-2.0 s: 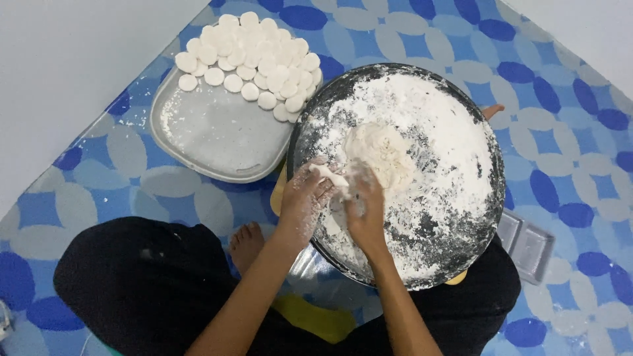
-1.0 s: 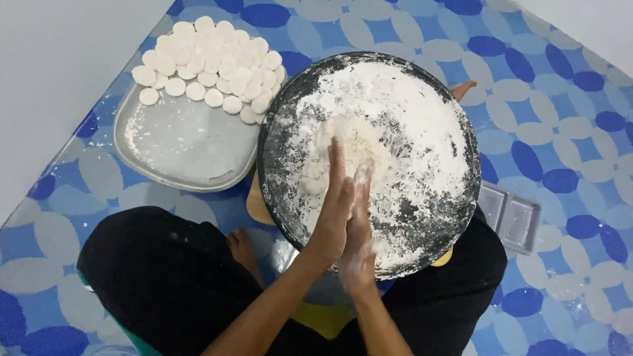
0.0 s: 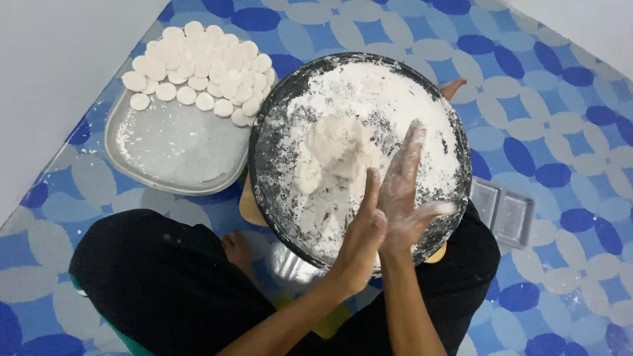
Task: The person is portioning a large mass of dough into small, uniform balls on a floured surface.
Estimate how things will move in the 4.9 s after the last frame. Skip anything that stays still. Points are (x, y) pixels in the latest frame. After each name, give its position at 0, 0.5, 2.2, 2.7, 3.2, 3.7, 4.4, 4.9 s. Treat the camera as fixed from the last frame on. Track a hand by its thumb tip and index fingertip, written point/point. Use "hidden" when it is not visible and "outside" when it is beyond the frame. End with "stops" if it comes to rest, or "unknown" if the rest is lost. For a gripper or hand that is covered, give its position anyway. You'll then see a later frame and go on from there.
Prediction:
left hand: (383, 217)/(374, 173) (348, 189)/(348, 152) (317, 203)/(325, 146) (358, 208)/(340, 166) (343, 214)/(330, 166) (285, 191)/(256, 164) (266, 199)/(255, 166) (266, 202)/(256, 167)
right hand: (433, 215)/(413, 138) (415, 262)/(414, 195) (362, 217)/(357, 169) (394, 224)/(409, 152) (349, 204)/(339, 199) (376, 202)/(395, 182) (366, 193)/(391, 175) (358, 179)/(393, 155)

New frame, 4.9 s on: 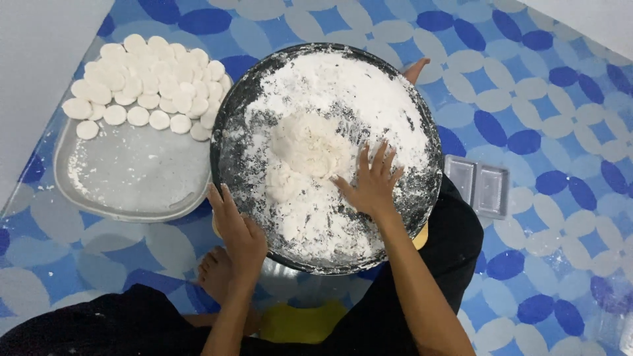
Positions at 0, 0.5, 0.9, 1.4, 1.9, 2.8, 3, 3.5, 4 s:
left hand: (238, 216)/(222, 182) (240, 216)/(225, 181) (241, 216)/(228, 183) (243, 217)/(227, 182) (245, 217)/(230, 182) (244, 220)/(228, 183) (246, 218)/(229, 184) (247, 221)/(231, 185) (246, 224)/(234, 191)
right hand: (332, 178)/(365, 147) (349, 186)/(369, 162) (342, 217)/(355, 187) (332, 212)/(351, 182) (339, 199)/(358, 171) (336, 198)/(366, 174) (337, 205)/(366, 180) (335, 186)/(370, 158) (337, 184)/(365, 152)

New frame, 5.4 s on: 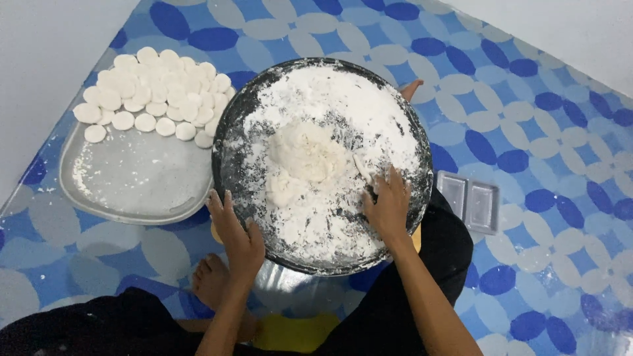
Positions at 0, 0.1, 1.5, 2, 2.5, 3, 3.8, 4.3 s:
left hand: (247, 219)/(226, 190) (260, 219)/(242, 192) (338, 225)/(350, 199) (341, 202)/(353, 195) (377, 171)/(378, 164) (369, 193)/(369, 168) (242, 211)/(229, 177) (312, 241)/(304, 207)
right hand: (363, 193)/(375, 179) (370, 194)/(377, 187) (356, 200)/(358, 196) (357, 212)/(362, 203) (400, 168)/(391, 158) (368, 202)/(376, 177) (365, 163)/(383, 145) (352, 216)/(369, 190)

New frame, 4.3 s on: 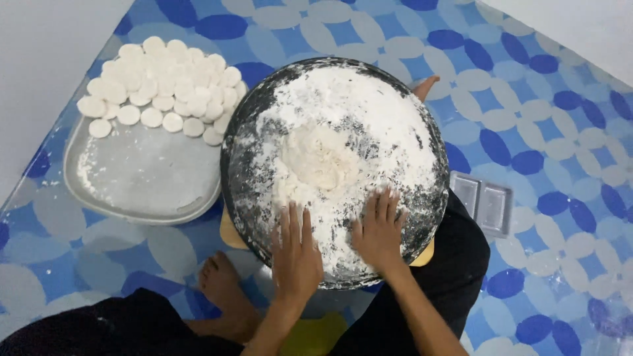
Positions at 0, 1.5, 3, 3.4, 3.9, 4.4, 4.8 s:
left hand: (314, 243)/(306, 209) (262, 215)/(246, 184) (347, 234)/(343, 219) (345, 234)/(344, 210) (263, 207)/(250, 183) (257, 227)/(241, 182) (254, 233)/(241, 184)
right hand: (356, 217)/(375, 190) (358, 161)/(385, 139) (357, 217)/(363, 213) (357, 219)/(346, 222) (390, 166)/(389, 151) (358, 186)/(386, 163) (353, 203)/(378, 178)

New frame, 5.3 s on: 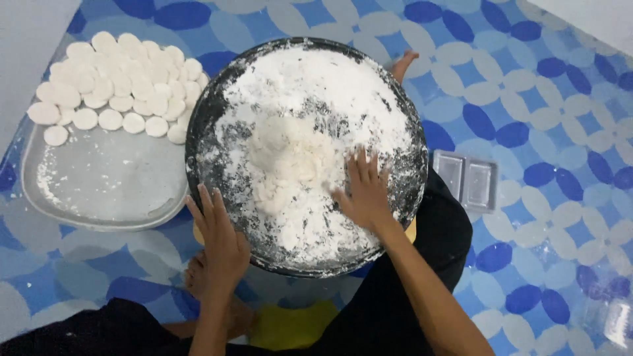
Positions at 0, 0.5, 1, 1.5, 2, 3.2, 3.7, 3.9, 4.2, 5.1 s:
small piece of white dough: hidden hidden hidden hidden (360, 198) (300, 213) (299, 222) (311, 215) (310, 213) (315, 209)
left hand: (232, 227)/(205, 186) (237, 239)/(218, 194) (236, 237)/(219, 192) (237, 238)/(223, 194) (265, 227)/(262, 201) (290, 216)/(293, 205) (286, 197)/(289, 246) (311, 227)/(302, 208) (305, 218)/(304, 224) (312, 222)/(311, 201)
right hand: (331, 183)/(350, 151) (335, 166)/(357, 135) (328, 207)/(351, 178) (332, 202)/(350, 172) (371, 209)/(375, 198) (310, 220)/(317, 212) (311, 222)/(313, 214) (325, 210)/(330, 204) (325, 213)/(325, 208) (342, 209)/(324, 201)

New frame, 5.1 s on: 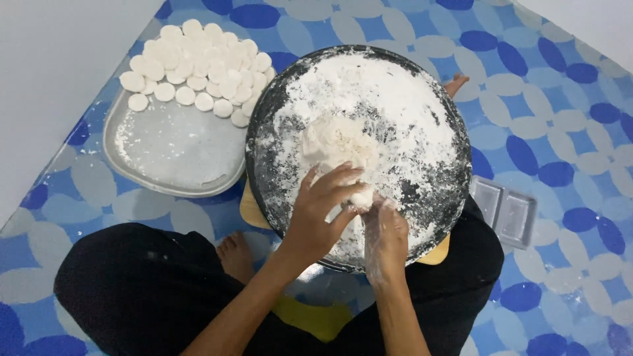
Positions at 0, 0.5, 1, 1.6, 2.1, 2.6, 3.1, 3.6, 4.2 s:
small piece of white dough: (362, 198) (352, 186) (367, 184) (336, 202) (342, 212) (353, 210) (363, 209) (370, 211) (378, 213)
left hand: (361, 206)/(365, 187) (338, 190)/(351, 204) (322, 165)/(328, 161) (342, 168)/(325, 141) (305, 159)/(331, 136) (368, 186)/(354, 134) (353, 174)/(358, 145) (391, 207)/(386, 160) (381, 187)/(366, 144)
right hand: (384, 205)/(368, 195) (353, 214)/(353, 167) (371, 189)/(382, 170) (377, 221)/(384, 142) (375, 212)/(371, 144) (452, 218)/(411, 129) (372, 197)/(401, 122) (472, 207)/(462, 132) (469, 212)/(446, 128)

